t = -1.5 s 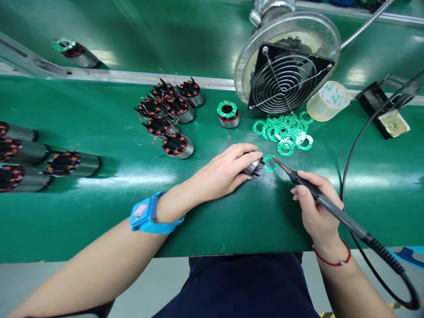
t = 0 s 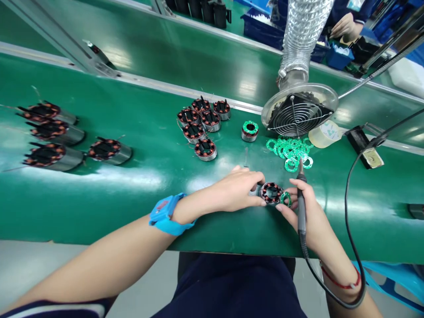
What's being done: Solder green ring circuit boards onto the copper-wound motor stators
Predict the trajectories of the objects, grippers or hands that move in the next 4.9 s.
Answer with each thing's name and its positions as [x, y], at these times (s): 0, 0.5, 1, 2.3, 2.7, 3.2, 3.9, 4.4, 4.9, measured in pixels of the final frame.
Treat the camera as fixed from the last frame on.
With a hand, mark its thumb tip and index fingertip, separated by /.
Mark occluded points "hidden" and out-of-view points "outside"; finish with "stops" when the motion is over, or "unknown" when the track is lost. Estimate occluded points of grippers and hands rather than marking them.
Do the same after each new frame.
soldering iron: [301, 205] [312, 205] [285, 194] [300, 202] [297, 202] [300, 197] [287, 196] [287, 201] [321, 209]
copper-wound motor stator: [270, 193] [273, 198] [270, 187] [274, 190] [272, 189] [271, 188] [273, 187] [272, 187] [271, 185]
green ring circuit board: [286, 199] [291, 198] [277, 186] [276, 189] [273, 188] [273, 186] [274, 183] stops
left hand: [266, 200]/[262, 189] [280, 213]/[269, 193] [265, 193]/[271, 186] [273, 193]/[282, 185] [274, 195]/[283, 186] [273, 197]/[281, 175] [266, 178]/[267, 183] [264, 179]/[262, 183] [267, 171]/[265, 174]
right hand: [278, 204]/[287, 182] [288, 203]/[294, 178] [272, 192]/[270, 173] [282, 197]/[290, 181] [281, 197]/[289, 182] [282, 195]/[286, 175] [269, 192]/[277, 172] [272, 196]/[271, 177] [302, 201]/[298, 188]

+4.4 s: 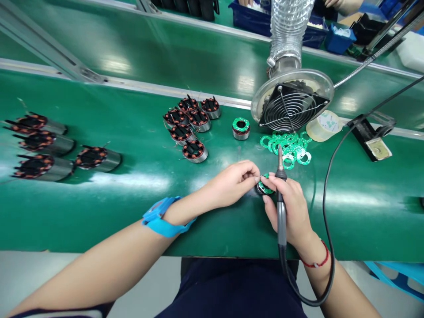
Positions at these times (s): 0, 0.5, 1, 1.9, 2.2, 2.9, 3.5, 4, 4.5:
soldering iron: [281, 201] [318, 210] [311, 201] [283, 196] [287, 205] [287, 196] [288, 189] [279, 196] [289, 205]
left hand: [258, 178]/[256, 183] [261, 170]/[259, 174] [260, 170]/[259, 173] [262, 179]/[261, 182] [257, 177]/[258, 182] [252, 178]/[254, 182] [261, 185]/[257, 184] [261, 181]/[258, 184] [257, 172]/[255, 178]
right hand: [266, 196]/[263, 177] [297, 201]/[293, 187] [294, 194]/[300, 174] [263, 196]/[269, 173] [272, 194]/[269, 178] unknown

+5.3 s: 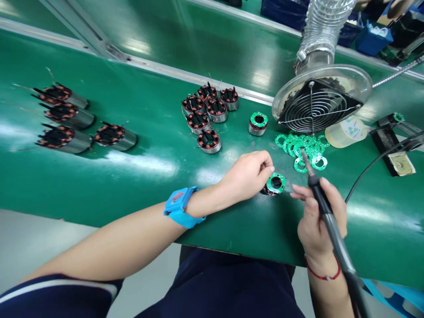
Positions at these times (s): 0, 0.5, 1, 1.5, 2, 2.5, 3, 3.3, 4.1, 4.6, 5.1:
soldering iron: [325, 208] [302, 197] [296, 208] [298, 202] [302, 201] [315, 209] [313, 204] [318, 213] [293, 183] [331, 218] [335, 220]
copper-wound motor stator: [274, 185] [274, 184] [276, 188] [279, 185] [278, 183] [267, 125] [267, 71] [252, 68] stops
green ring circuit board: [276, 183] [278, 182] [279, 185] [283, 182] [280, 181] [272, 120] [271, 61] [255, 58] stops
stator topped with green ring board: [258, 124] [258, 124] [258, 124] [258, 124] [258, 124] [263, 110] [251, 78] [243, 55] stops
copper-wound motor stator: [229, 98] [229, 98] [229, 98] [229, 98] [229, 98] [229, 98] [230, 96] [231, 95] [263, 177] [273, 181] [277, 175]
left hand: [269, 168]/[269, 173] [272, 187]/[281, 169] [279, 194]/[283, 178] [272, 195]/[281, 173] [274, 189]/[282, 167] [259, 137]/[262, 121] [257, 82]/[256, 60] [238, 105]/[229, 95] [260, 186]/[267, 166] [269, 186]/[280, 178] [271, 181]/[283, 171]
right hand: [303, 200]/[314, 182] [280, 191]/[295, 170] [280, 196]/[290, 175] [280, 189]/[295, 172] [282, 193]/[297, 171] [298, 198]/[311, 178] [303, 193]/[309, 176] [307, 197]/[311, 182] [288, 181]/[287, 165] [311, 203]/[312, 192] [312, 205]/[311, 199]

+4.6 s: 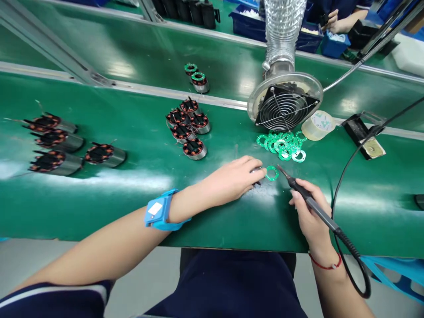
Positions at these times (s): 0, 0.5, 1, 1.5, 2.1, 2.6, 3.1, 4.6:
soldering iron: [311, 202] [316, 203] [315, 202] [316, 203] [296, 194] [288, 187] [298, 185] [292, 196]
copper-wound motor stator: [256, 176] [258, 170] [256, 168] [258, 168] [254, 172] [260, 182] [266, 184] [267, 185]
green ring circuit board: [272, 173] [272, 173] [272, 173] [272, 173] [274, 173] [276, 176] [278, 181] [269, 186]
left hand: [255, 182]/[264, 174] [257, 178]/[266, 166] [256, 175]/[265, 164] [256, 174]/[266, 166] [261, 182]/[262, 162] [262, 193]/[268, 175] [254, 180]/[268, 174] [271, 194]/[279, 184]
right hand: [293, 191]/[294, 182] [295, 193]/[294, 188] [295, 193]/[295, 186] [297, 193]/[298, 184] [279, 184]/[282, 171] [268, 188]/[277, 165] [275, 187]/[282, 163] [279, 191]/[284, 176]

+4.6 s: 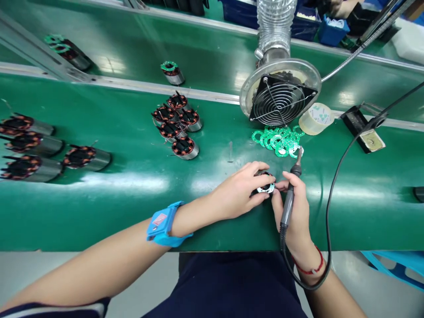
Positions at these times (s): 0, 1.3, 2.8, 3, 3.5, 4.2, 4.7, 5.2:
soldering iron: [290, 194] [275, 185] [306, 210] [281, 186] [287, 183] [287, 198] [304, 207] [276, 192]
copper-wound motor stator: [264, 184] [259, 183] [260, 183] [260, 183] [265, 176] [254, 181] stops
green ring circuit board: [266, 185] [262, 180] [262, 181] [262, 180] [269, 174] [256, 178] stops
left hand: [268, 193]/[276, 182] [254, 177]/[252, 180] [250, 174]/[249, 180] [250, 175]/[248, 181] [250, 173]/[253, 179] [255, 169]/[249, 175] [252, 169]/[247, 173] [251, 169]/[245, 174]
right hand: [277, 189]/[282, 174] [256, 189]/[260, 165] [288, 203]/[288, 184] [269, 193]/[267, 170] [267, 186]/[273, 161] [273, 192]/[275, 170] [287, 204]/[281, 191] [266, 187]/[263, 165]

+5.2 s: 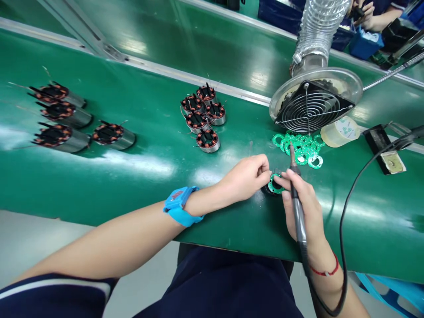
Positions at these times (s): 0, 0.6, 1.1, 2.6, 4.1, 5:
soldering iron: [297, 201] [329, 219] [289, 194] [323, 224] [292, 194] [291, 197]
left hand: [269, 173]/[264, 176] [269, 172]/[265, 176] [269, 170]/[264, 174] [264, 173]/[264, 176] [272, 192]/[280, 169] [266, 177]/[269, 179]
right hand: [284, 193]/[287, 171] [314, 208]/[309, 199] [277, 194]/[275, 171] [306, 215]/[300, 200] [273, 190]/[282, 170] [273, 189]/[281, 172]

